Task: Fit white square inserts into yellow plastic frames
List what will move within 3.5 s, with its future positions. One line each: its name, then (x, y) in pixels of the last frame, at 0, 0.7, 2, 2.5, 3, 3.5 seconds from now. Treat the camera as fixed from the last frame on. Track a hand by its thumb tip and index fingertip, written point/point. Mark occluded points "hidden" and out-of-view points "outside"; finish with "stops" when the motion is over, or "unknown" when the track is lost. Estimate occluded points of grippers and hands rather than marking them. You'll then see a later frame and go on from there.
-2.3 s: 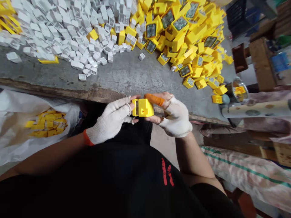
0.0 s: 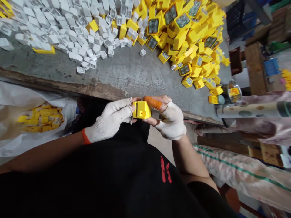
yellow plastic housing: (142, 110) (132, 106) hidden hidden hidden hidden
bunch of white square inserts: hidden hidden hidden hidden (72, 44) (139, 60)
left hand: (141, 105)/(142, 102) (140, 112)/(138, 99) unknown
right hand: (141, 121)/(140, 101) (134, 117)/(133, 101) (109, 112)/(106, 97) unknown

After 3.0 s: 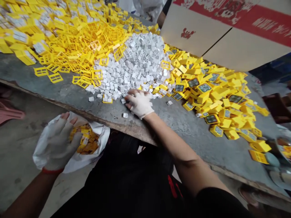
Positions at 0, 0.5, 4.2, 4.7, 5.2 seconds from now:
bunch of white square inserts: (127, 99) (170, 108) (177, 104) stops
bunch of yellow plastic frames: hidden hidden (215, 33) (290, 135) (259, 131)
right hand: (126, 105)/(123, 98) (166, 106)/(163, 107) (211, 49)/(212, 42) (265, 130)/(267, 124) (263, 137)/(265, 129)

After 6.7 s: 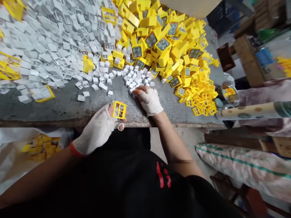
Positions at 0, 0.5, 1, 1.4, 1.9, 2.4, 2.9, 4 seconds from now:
yellow plastic frame: (119, 110) (129, 109) (103, 118) (104, 118) (101, 119) (98, 119) (106, 122) (124, 116)
white square insert: (133, 91) (135, 112) (102, 122) (103, 122) (100, 123) (97, 123) (106, 126) (122, 119)
white square insert: hidden hidden (111, 94) (114, 108) (103, 115) (100, 116) (106, 117) hidden
white square insert: hidden hidden hidden hidden hidden hidden (114, 121) (127, 120)
left hand: (120, 102)/(121, 105) (129, 109)/(128, 102) (100, 114)/(103, 111) (101, 116)/(103, 111) (98, 117)/(102, 111) (96, 116)/(98, 112) (104, 121)/(103, 114) (118, 112)/(123, 110)
right hand: (137, 95)/(132, 92) (135, 114)/(134, 110) (120, 95)/(111, 94) (113, 111)/(112, 107) (125, 95)/(117, 91) (119, 99)/(116, 92) (113, 127)/(112, 123) (124, 113)/(126, 112)

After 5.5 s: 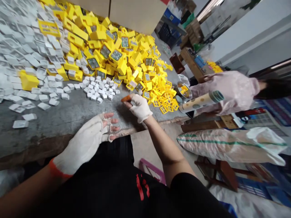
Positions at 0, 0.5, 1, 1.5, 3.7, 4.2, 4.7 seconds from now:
yellow plastic frame: hidden hidden (114, 127) (119, 130) (101, 127) (97, 130) (98, 127)
yellow plastic housing: hidden (132, 96) (148, 94) (148, 94) (148, 94) (140, 97) (132, 104)
white square insert: hidden hidden (161, 112) (154, 114) hidden hidden hidden
left hand: (110, 122)/(112, 115) (105, 124)/(104, 119) (118, 127)/(116, 122) (119, 125)/(120, 124) (101, 130)/(95, 122) (96, 130)/(94, 122) (95, 123)/(96, 120)
right hand: (122, 103)/(119, 103) (131, 103)/(131, 92) (127, 127)/(128, 112) (149, 114)/(150, 112) (130, 108)/(127, 102) (138, 101)/(137, 97) (131, 103)/(130, 96)

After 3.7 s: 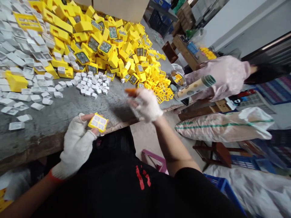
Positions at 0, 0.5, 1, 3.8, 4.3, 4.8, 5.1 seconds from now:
bunch of white square inserts: (92, 84) (92, 84) (92, 84) (92, 84) (92, 84) (86, 88) (93, 107)
yellow plastic frame: hidden hidden hidden (149, 92) (116, 122) (79, 139) (80, 133)
yellow plastic housing: (140, 87) (135, 91) (127, 98) hidden hidden hidden hidden
left hand: (99, 124)/(92, 118) (94, 124)/(91, 117) (92, 118)/(93, 115) unknown
right hand: (125, 102)/(122, 96) (133, 95)/(132, 91) (127, 98)/(125, 91) (140, 95)/(140, 94) (119, 125)/(120, 114) (89, 101)/(90, 81) (100, 115)/(97, 99)

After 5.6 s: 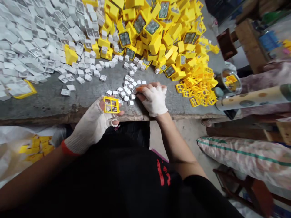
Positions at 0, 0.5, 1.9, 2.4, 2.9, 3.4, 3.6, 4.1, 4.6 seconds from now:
yellow plastic frame: (111, 105) (116, 113) (114, 126) (101, 120) (99, 122) (90, 117) (97, 117) (91, 109) (91, 110)
white square insert: (135, 91) (124, 115) (117, 130) (105, 121) hidden hidden hidden hidden hidden
white square insert: hidden hidden hidden (115, 114) (100, 126) (88, 121) (96, 122) (88, 113) (88, 115)
white square insert: hidden hidden hidden hidden hidden (107, 98) (103, 110) (93, 105) (93, 106)
left hand: (112, 97)/(110, 100) (119, 111)/(116, 106) (111, 120)/(112, 118) (101, 120)/(99, 113) (96, 118)/(95, 115) (85, 112)/(87, 110) (95, 113)/(95, 109) (86, 104)/(88, 102) (81, 106)/(89, 104)
right hand: (136, 95)/(135, 92) (124, 119)/(125, 113) (120, 121)/(117, 115) (116, 115)/(112, 115) (106, 128)/(99, 127) (104, 102)/(102, 100) (102, 114)/(103, 111) (114, 63)/(112, 59) (111, 69)/(111, 64)

